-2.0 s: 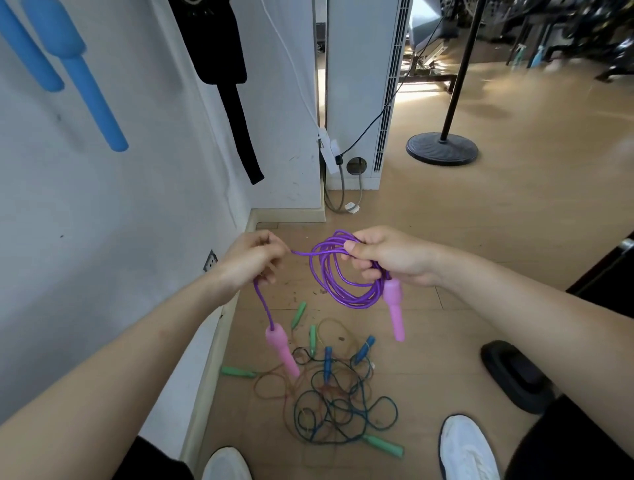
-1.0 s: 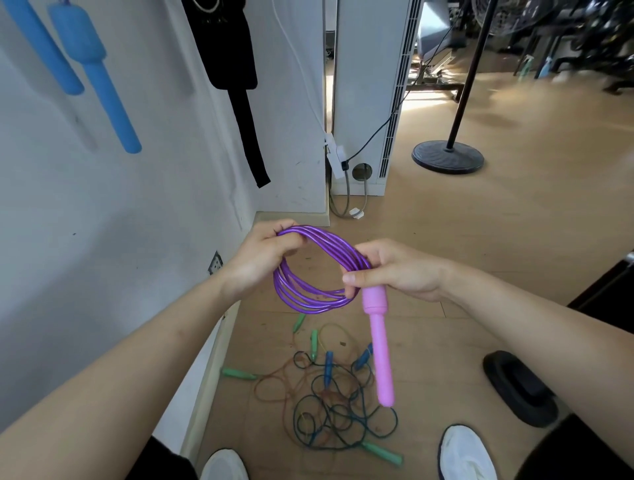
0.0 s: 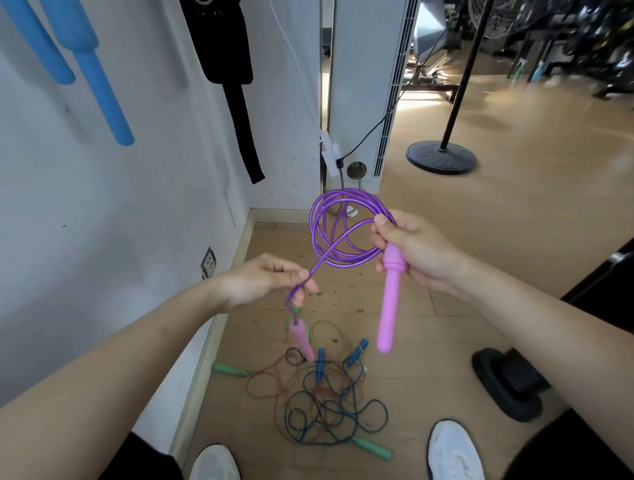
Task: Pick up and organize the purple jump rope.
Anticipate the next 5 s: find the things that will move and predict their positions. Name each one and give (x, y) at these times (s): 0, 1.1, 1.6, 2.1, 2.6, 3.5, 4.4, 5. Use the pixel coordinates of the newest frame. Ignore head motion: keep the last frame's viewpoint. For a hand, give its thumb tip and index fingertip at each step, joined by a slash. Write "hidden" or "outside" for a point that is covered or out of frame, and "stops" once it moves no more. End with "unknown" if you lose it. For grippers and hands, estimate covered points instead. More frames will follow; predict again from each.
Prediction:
purple jump rope with pink handles: (349, 234) (364, 211) (343, 282) (338, 325) (351, 299) (350, 255) (334, 320) (347, 263)
left hand: (306, 274)/(315, 289) (348, 280)/(354, 294) (329, 301)/(317, 298) (306, 260)/(294, 259) (326, 281)/(318, 291) (336, 301)/(334, 314) (326, 302)/(313, 306) (333, 281)/(332, 287)
right hand: (373, 219)/(373, 235) (385, 225)/(397, 215) (377, 275)/(377, 277) (353, 329)/(371, 332) (355, 295)/(363, 298) (374, 249)/(368, 275) (340, 312)/(347, 326) (345, 271)/(346, 258)

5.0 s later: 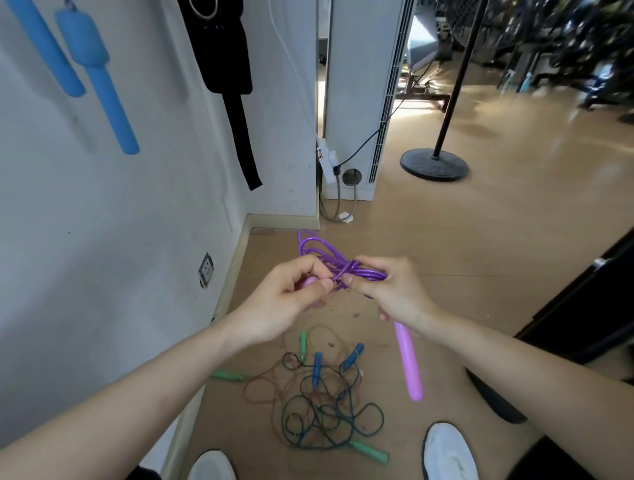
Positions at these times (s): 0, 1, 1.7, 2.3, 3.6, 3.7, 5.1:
purple jump rope with pink handles: (345, 268) (346, 260) (324, 289) (323, 291) (329, 282) (331, 285) (314, 281)
left hand: (332, 285)/(331, 291) (334, 285)/(339, 256) (305, 277)/(309, 277) (309, 279)/(301, 288) (336, 312)/(335, 265) (338, 320)/(333, 268) (317, 240)/(312, 264)
right hand: (343, 275)/(344, 263) (333, 272)/(337, 282) (324, 302)/(328, 308) (319, 312)/(326, 304) (328, 276)/(329, 289) (332, 272)/(329, 288) (319, 295)/(315, 283)

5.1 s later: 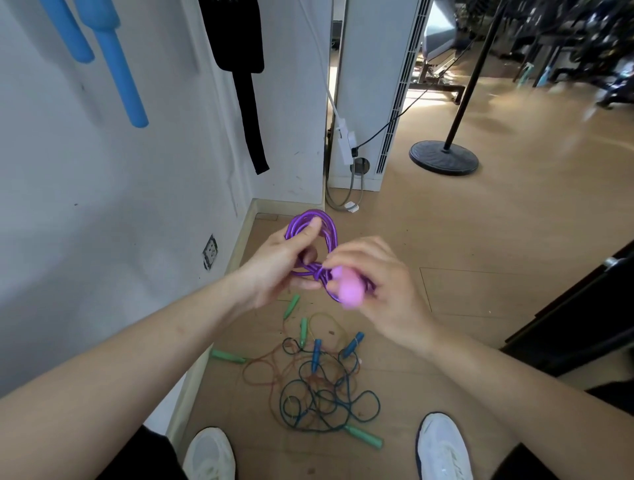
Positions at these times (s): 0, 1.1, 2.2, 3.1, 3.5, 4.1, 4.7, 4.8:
purple jump rope with pink handles: (321, 265) (334, 280) (338, 275) (328, 265) (330, 270) (316, 266) (317, 274) (319, 273)
left hand: (326, 224)/(320, 248) (333, 234)/(337, 244) (337, 242)/(346, 244) (321, 239)/(328, 249) (328, 244)/(330, 253) (304, 213)/(300, 234) (323, 255)/(327, 248) (315, 258)/(323, 245)
right hand: (326, 279)/(323, 267) (351, 288)/(346, 284) (326, 294)/(322, 263) (375, 297)/(354, 300) (338, 309)/(344, 292) (319, 350)/(327, 334) (329, 263)/(331, 239) (324, 259)/(318, 249)

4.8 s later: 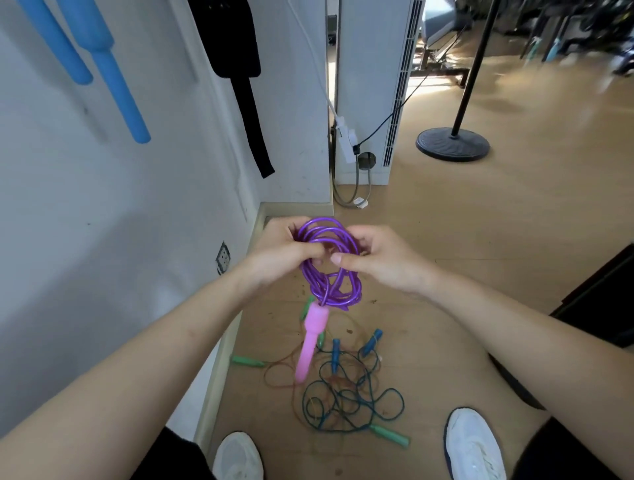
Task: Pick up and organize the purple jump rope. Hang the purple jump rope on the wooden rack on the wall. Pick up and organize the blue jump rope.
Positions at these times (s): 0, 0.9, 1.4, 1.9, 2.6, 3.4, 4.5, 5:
purple jump rope with pink handles: (330, 274) (275, 23) outside outside outside (178, 3) stops
blue jump rope with green handles: (343, 399) (343, 399) (343, 399) (343, 399) (343, 399) (343, 399) (350, 393) (352, 381)
left hand: (324, 259)/(332, 245) (247, 6)/outside outside outside outside (297, 260)/(301, 257) (314, 405)/(318, 396) (298, 360)/(294, 353)
right hand: (334, 260)/(328, 250) (285, 49)/(273, 35) outside outside outside (371, 247)/(371, 245) (399, 442)/(393, 434) (396, 378)/(391, 372)

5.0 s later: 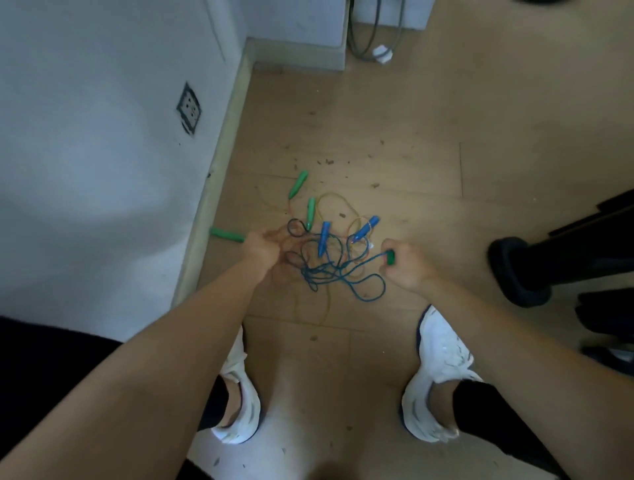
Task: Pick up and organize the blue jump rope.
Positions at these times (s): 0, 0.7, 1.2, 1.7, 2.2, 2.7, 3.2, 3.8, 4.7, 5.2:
blue jump rope with green handles: (337, 267) (334, 249) (173, 98) (182, 194) (207, 158) (165, 82) (284, 77) (307, 46) outside (295, 54)
left hand: (281, 240)/(278, 233) (308, 168)/(308, 191) outside (248, 53)/(239, 89) (209, 85)/(209, 93) (160, 86)/(159, 91) (273, 69)/(271, 84) outside/(260, 28) (210, 78)/(213, 112) (257, 92)/(240, 109)
right hand: (386, 269)/(381, 263) outside (375, 141)/(375, 127) outside/(392, 3) outside outside (425, 23)/(409, 24) (368, 60)/(351, 76) outside outside

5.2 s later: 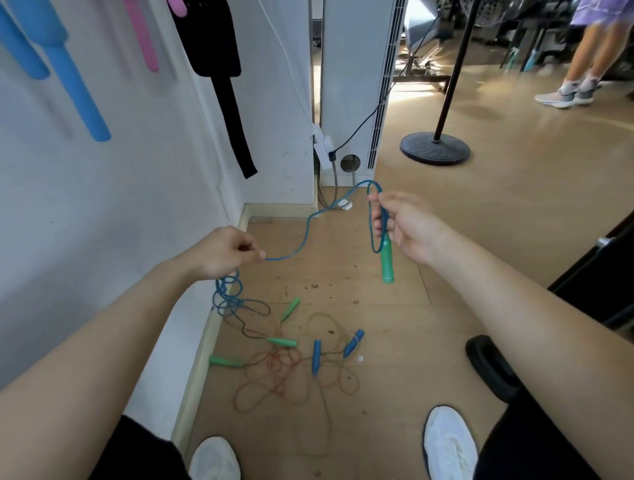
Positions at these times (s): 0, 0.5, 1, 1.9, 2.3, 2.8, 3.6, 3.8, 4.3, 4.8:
blue jump rope with green handles: (292, 253) (316, 270) (309, 274) (317, 236) (320, 231) (320, 260) (312, 288) (315, 288) (328, 285) (315, 302)
left hand: (264, 255)/(253, 267) (303, 266)/(294, 286) (287, 225)/(283, 249) (260, 281)/(253, 297) (248, 258)/(246, 261) (291, 260)/(287, 267) (242, 316)/(243, 313) (237, 311)/(238, 307) (277, 292)/(277, 290) (290, 267)/(286, 262)
right hand: (379, 199)/(369, 200) (349, 221)/(338, 227) (320, 244)/(313, 257) (428, 183)/(425, 179) (427, 187)/(422, 178) (345, 226)/(336, 234) (393, 218)/(385, 214) (389, 220)/(381, 218) (347, 237)/(340, 243) (315, 276)/(315, 288)

